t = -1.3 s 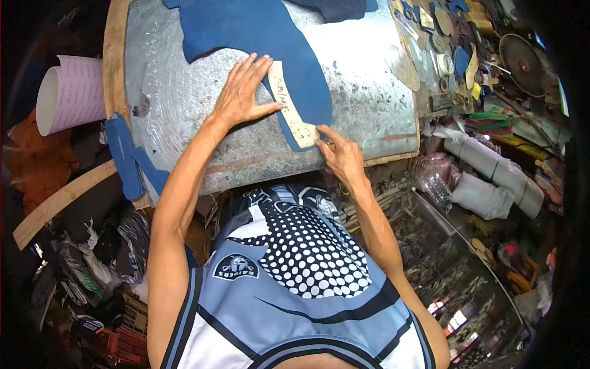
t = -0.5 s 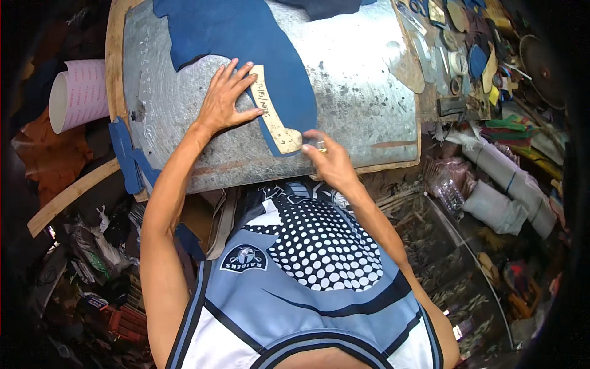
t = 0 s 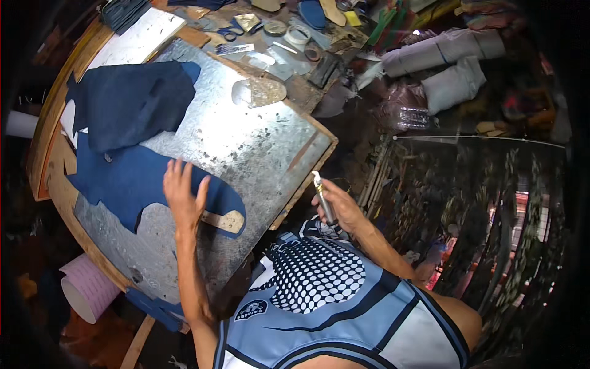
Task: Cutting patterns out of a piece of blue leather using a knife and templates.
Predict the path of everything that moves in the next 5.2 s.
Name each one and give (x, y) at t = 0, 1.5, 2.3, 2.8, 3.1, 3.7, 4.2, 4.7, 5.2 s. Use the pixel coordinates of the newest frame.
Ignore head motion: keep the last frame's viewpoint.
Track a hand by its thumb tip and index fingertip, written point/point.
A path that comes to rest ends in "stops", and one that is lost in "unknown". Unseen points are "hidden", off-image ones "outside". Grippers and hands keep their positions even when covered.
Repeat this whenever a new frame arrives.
small metal-handled cutting knife: (324, 198) (339, 74) (328, 93) (342, 76) (327, 88) (338, 82) (333, 90) (331, 95) (335, 90)
left hand: (204, 178)/(190, 162) (253, 113)/(228, 107) (254, 106)/(229, 103) (265, 96)/(242, 90) (247, 110)/(227, 105) (251, 104)/(231, 100) (251, 103)/(231, 100) (254, 104)/(233, 99) (257, 98)/(235, 97)
right hand: (324, 191)/(316, 180) (344, 78)/(333, 68) (333, 96)/(322, 87) (344, 82)/(334, 72) (331, 88)/(320, 80) (335, 90)/(325, 82) (334, 92)/(324, 83) (332, 98)/(321, 89) (335, 91)/(325, 82)

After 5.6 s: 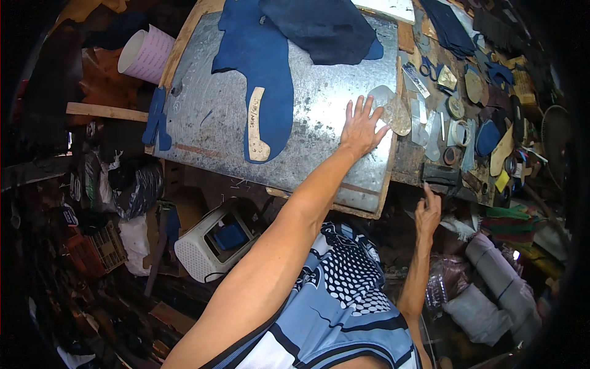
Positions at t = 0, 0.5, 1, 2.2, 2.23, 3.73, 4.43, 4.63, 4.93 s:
small metal-handled cutting knife: (426, 199) (427, 197) (434, 199) (443, 200) (440, 200) (434, 200) (426, 197) (418, 194) (427, 191)
right hand: (424, 201)/(427, 185) (425, 200)/(430, 183) (431, 200)/(436, 186) (441, 199)/(446, 185) (435, 199)/(440, 185) (428, 201)/(431, 188) (424, 201)/(428, 188) (422, 198)/(424, 185) (425, 195)/(429, 182)

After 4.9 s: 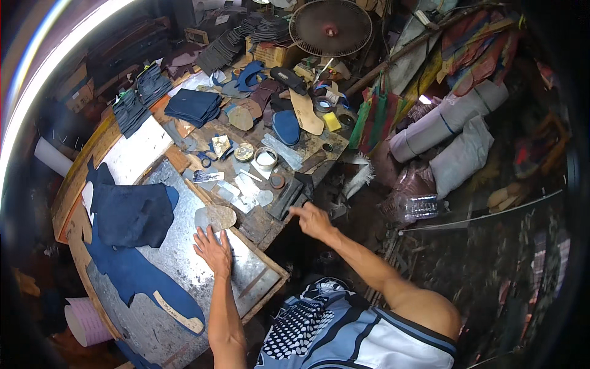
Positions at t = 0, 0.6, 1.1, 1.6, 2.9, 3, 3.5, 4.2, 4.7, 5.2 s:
small metal-handled cutting knife: (299, 215) (300, 212) (298, 219) (298, 214) (312, 199) (302, 215) (307, 209) (312, 200) (299, 211) (296, 215)
right hand: (302, 218)/(292, 210) (304, 214)/(294, 206) (304, 219)/(294, 212) (304, 212)/(293, 205) (309, 208)/(300, 199) (307, 211)/(297, 202) (307, 211)/(298, 202) (309, 210)/(299, 201) (302, 213)/(297, 204) (301, 212)/(297, 202)

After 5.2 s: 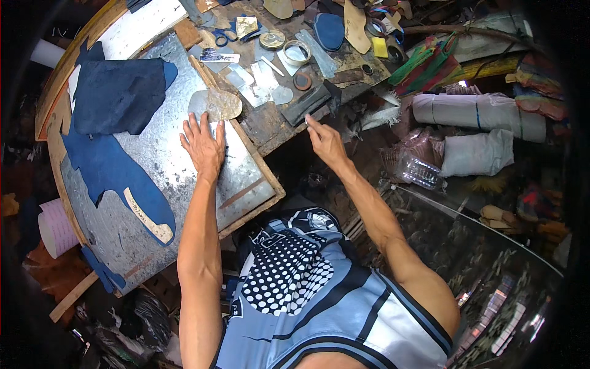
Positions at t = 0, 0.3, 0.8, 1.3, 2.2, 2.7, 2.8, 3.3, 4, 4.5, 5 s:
small metal-handled cutting knife: (310, 125) (321, 115) (312, 122) (311, 122) (318, 116) (314, 118) (306, 123) (318, 116) (318, 116) (308, 124) (333, 110)
right hand: (316, 124)/(315, 111) (315, 123)/(314, 109) (315, 124)/(313, 111) (317, 124)/(314, 111) (316, 123)/(314, 111) (317, 123)/(314, 110) (313, 125)/(311, 113) (315, 124)/(312, 111) (317, 123)/(314, 110) (316, 124)/(314, 113) (333, 116)/(332, 101)

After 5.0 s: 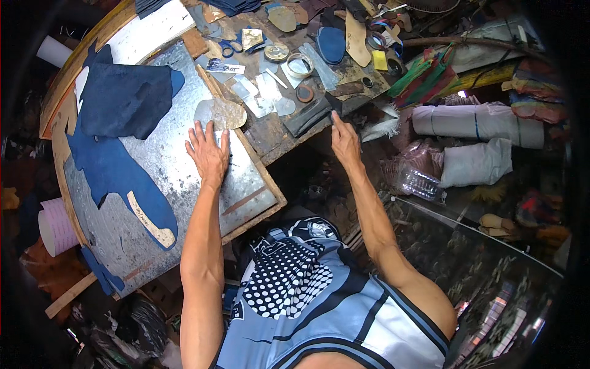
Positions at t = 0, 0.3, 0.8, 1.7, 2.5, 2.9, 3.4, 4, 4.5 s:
small metal-handled cutting knife: (334, 122) (319, 130) (315, 144) (317, 140) (326, 124) (343, 124) (336, 126) (339, 137) (338, 140)
right hand: (334, 127)/(334, 112) (328, 135)/(321, 121) (325, 140)/(317, 126) (316, 144)/(315, 130) (321, 132)/(320, 122) (343, 127)/(341, 112) (338, 135)/(336, 125) (338, 137)/(339, 129) (338, 140)/(337, 127)

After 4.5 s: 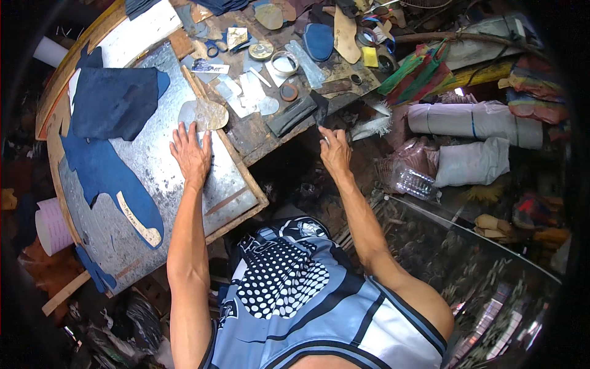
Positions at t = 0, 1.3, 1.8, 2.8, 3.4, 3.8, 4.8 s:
small metal-handled cutting knife: (325, 139) (212, 190) (216, 191) (229, 182) (235, 203) (230, 209) (120, 215)
left hand: (207, 134)/(193, 124) (55, 276)/(42, 212) (66, 273)/(50, 197) unknown
right hand: (325, 140)/(324, 126) (207, 199)/(206, 184) (210, 197)/(212, 188) (219, 193)/(224, 185) (223, 178)/(229, 184) (217, 182)/(224, 188) (122, 223)/(121, 213)

